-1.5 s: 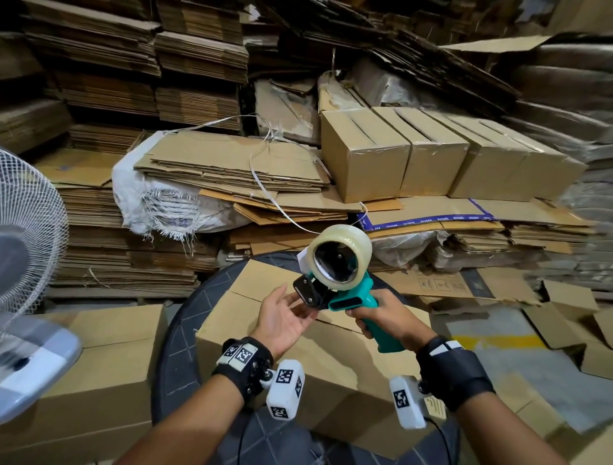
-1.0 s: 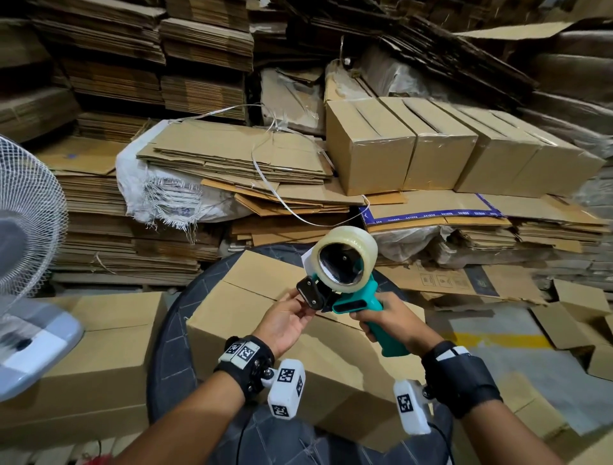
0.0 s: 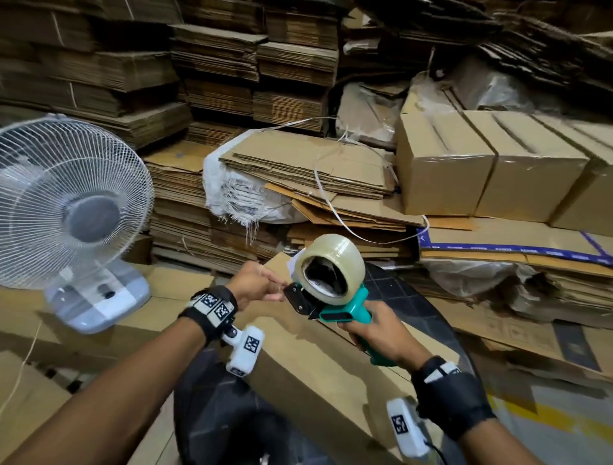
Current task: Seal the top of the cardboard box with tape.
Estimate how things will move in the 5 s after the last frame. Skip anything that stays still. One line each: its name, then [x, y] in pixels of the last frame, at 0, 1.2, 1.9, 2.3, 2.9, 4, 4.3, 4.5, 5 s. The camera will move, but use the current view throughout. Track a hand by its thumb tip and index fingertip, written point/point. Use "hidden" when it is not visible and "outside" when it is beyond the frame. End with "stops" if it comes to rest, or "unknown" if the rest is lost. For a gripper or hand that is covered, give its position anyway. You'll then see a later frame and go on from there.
teal tape dispenser with clear tape roll: [335, 293] [280, 273] [281, 276] [277, 278] [298, 288] [372, 336] [402, 356] [404, 358] [381, 326]
long brown cardboard box: [330, 369] [330, 369] [330, 369] [330, 369] [330, 369] [330, 355] [328, 354] [328, 351] [324, 325]
left hand: [272, 291]/[280, 289] [242, 280]/[251, 271] [244, 278]/[255, 276] [249, 284]/[254, 283] [260, 293]/[266, 269] [288, 320]/[284, 291] [296, 325]/[288, 294] [319, 358]/[315, 318] [305, 312]/[308, 286]
right hand: [338, 324]/[342, 324] [283, 292]/[287, 290] [286, 297]/[289, 295] [279, 297]/[288, 293] [302, 311]/[312, 310] [384, 364]/[394, 363] [417, 387]/[426, 382] [417, 388]/[426, 385] [384, 354]/[398, 356]

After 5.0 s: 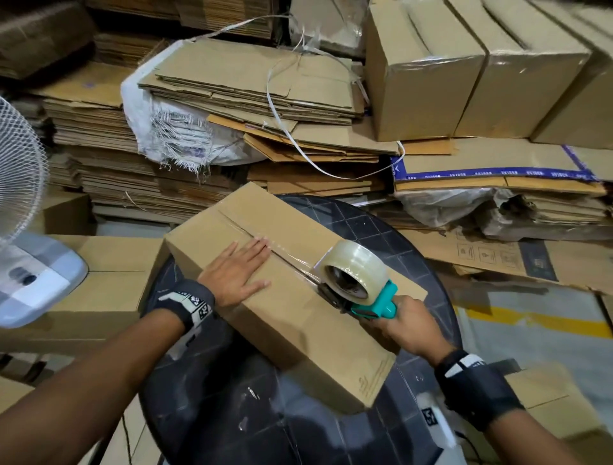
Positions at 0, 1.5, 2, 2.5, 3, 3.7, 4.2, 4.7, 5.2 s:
teal tape dispenser with clear tape roll: [357, 286] [407, 315] [417, 319] [416, 323] [467, 364] [468, 371] [469, 363] [470, 368] [458, 364]
left hand: [269, 280]/[270, 246] [321, 298]/[320, 261] [393, 368]/[363, 299] [402, 379]/[368, 310] [401, 378]/[372, 307] [403, 380]/[396, 319] [402, 381]/[398, 322] [403, 381]/[400, 322] [403, 380]/[399, 327]
right hand: [363, 317]/[378, 318] [421, 353]/[430, 355] [434, 358]/[444, 357] [427, 359]/[440, 363] [477, 411]/[490, 413] [472, 412]/[487, 414] [472, 405]/[485, 406] [473, 410]/[485, 409] [462, 404]/[476, 404]

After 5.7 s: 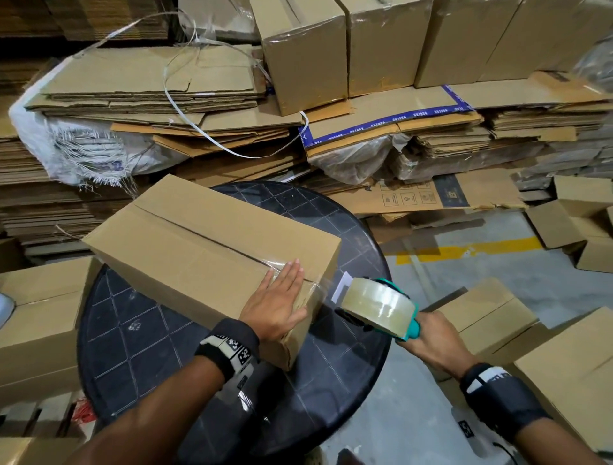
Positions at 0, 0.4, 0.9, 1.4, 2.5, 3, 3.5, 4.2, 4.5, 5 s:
teal tape dispenser with clear tape roll: [377, 309] [354, 295] [367, 313] [354, 320] [362, 313] stops
left hand: [305, 307]/[303, 267] [305, 307]/[302, 267] [305, 304]/[302, 266] [305, 309]/[303, 270] [285, 307]/[296, 271] [288, 305]/[296, 269] [286, 304]/[296, 270] [287, 302]/[297, 270] [287, 297]/[297, 269] [268, 278]/[274, 256]
right hand: [390, 335]/[403, 334] [379, 323]/[388, 320] [352, 329]/[354, 336] [355, 325]/[356, 335] [327, 283]/[309, 296] [343, 286]/[315, 287] [351, 304]/[337, 310] [325, 275]/[307, 273] [319, 274]/[303, 278] [302, 275]/[295, 272]

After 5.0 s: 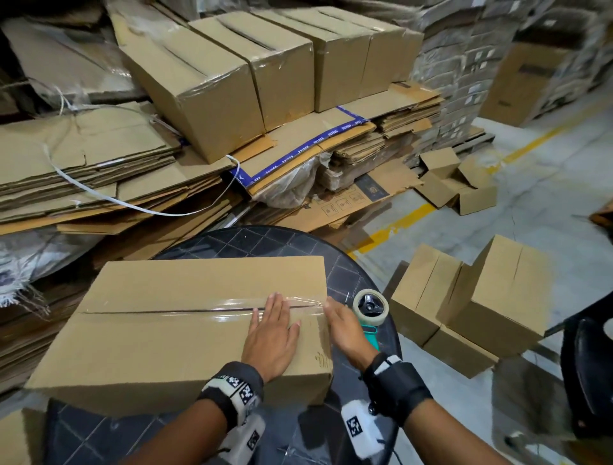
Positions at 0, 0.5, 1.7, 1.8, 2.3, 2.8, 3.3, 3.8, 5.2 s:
left hand: [301, 320]/[287, 297] [244, 335]/[234, 300] [174, 365]/[169, 325] [177, 364]/[171, 325] [173, 366]/[169, 325] [219, 363]/[203, 321] [272, 354]/[261, 313] [303, 334]/[298, 297] [150, 388]/[153, 338]
right hand: [323, 302]/[311, 304] [288, 310]/[311, 282] [267, 328]/[289, 295] [242, 330]/[272, 299] [290, 303]/[326, 282] [305, 292]/[319, 298] [331, 285]/[322, 300] [339, 289]/[322, 300] [299, 297]/[322, 302]

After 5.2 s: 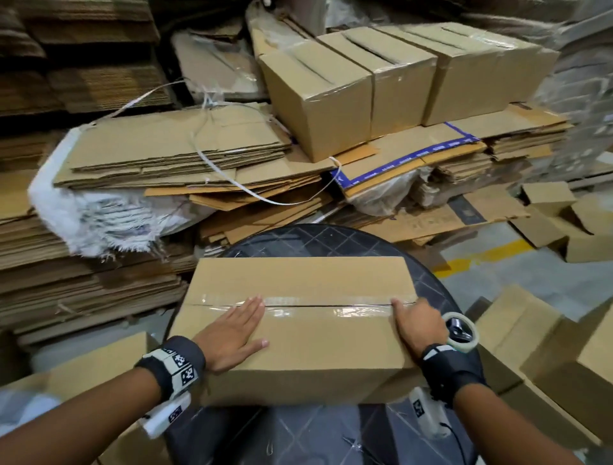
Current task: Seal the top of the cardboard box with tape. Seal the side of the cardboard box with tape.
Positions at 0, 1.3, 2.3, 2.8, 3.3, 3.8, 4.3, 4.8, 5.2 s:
long brown cardboard box: [297, 326] [297, 326] [297, 326] [297, 326] [297, 326] [297, 326] [298, 326] [299, 305] [313, 295]
left hand: [267, 341]/[266, 302] [221, 328]/[208, 298] [220, 328]/[206, 297] [222, 329]/[207, 298] [227, 323]/[206, 299] [230, 322]/[207, 298] [209, 307]/[180, 293] [247, 357]/[212, 337] [227, 313]/[209, 299]
right hand: [396, 299]/[416, 311] [272, 306]/[302, 275] [291, 298]/[326, 267] [363, 306]/[405, 280] [288, 306]/[311, 278] [382, 305]/[406, 285] [289, 369]/[303, 338] [344, 310]/[340, 281] [339, 335]/[343, 340]

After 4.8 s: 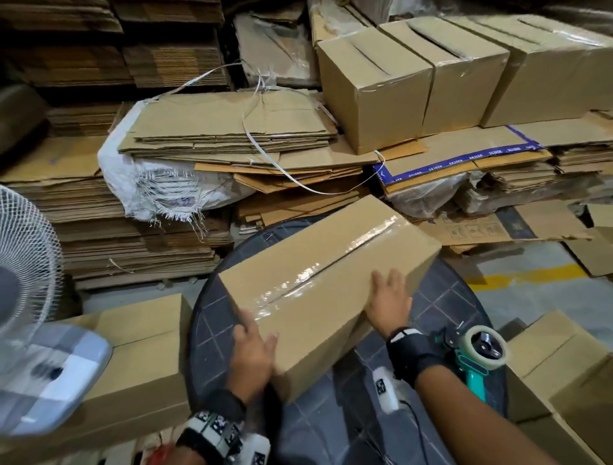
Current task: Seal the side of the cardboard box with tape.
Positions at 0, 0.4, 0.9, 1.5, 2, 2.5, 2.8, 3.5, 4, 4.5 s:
teal tape dispenser with clear tape roll: [474, 358] [474, 358] [474, 358] [485, 357] [494, 366] [489, 333] [488, 303] [377, 289] [355, 290] [355, 294]
long brown cardboard box: [328, 290] [343, 283] [357, 276] [362, 272] [357, 279] stops
left hand: [273, 330]/[243, 306] [259, 286]/[244, 271] [307, 315]/[295, 302] [431, 361]/[420, 302] [426, 356]/[416, 304] [448, 345]/[420, 302] [386, 281]/[390, 281] [331, 292]/[335, 294] [303, 299]/[318, 295] [311, 317]/[318, 310]
right hand: [371, 303]/[371, 274] [363, 325]/[366, 331] [414, 321]/[410, 322] [471, 388]/[474, 401] [462, 384]/[461, 387] [461, 370]/[464, 360] [463, 332]/[470, 334] [371, 324]/[374, 323] [359, 326]/[361, 325] [367, 330]/[372, 327]

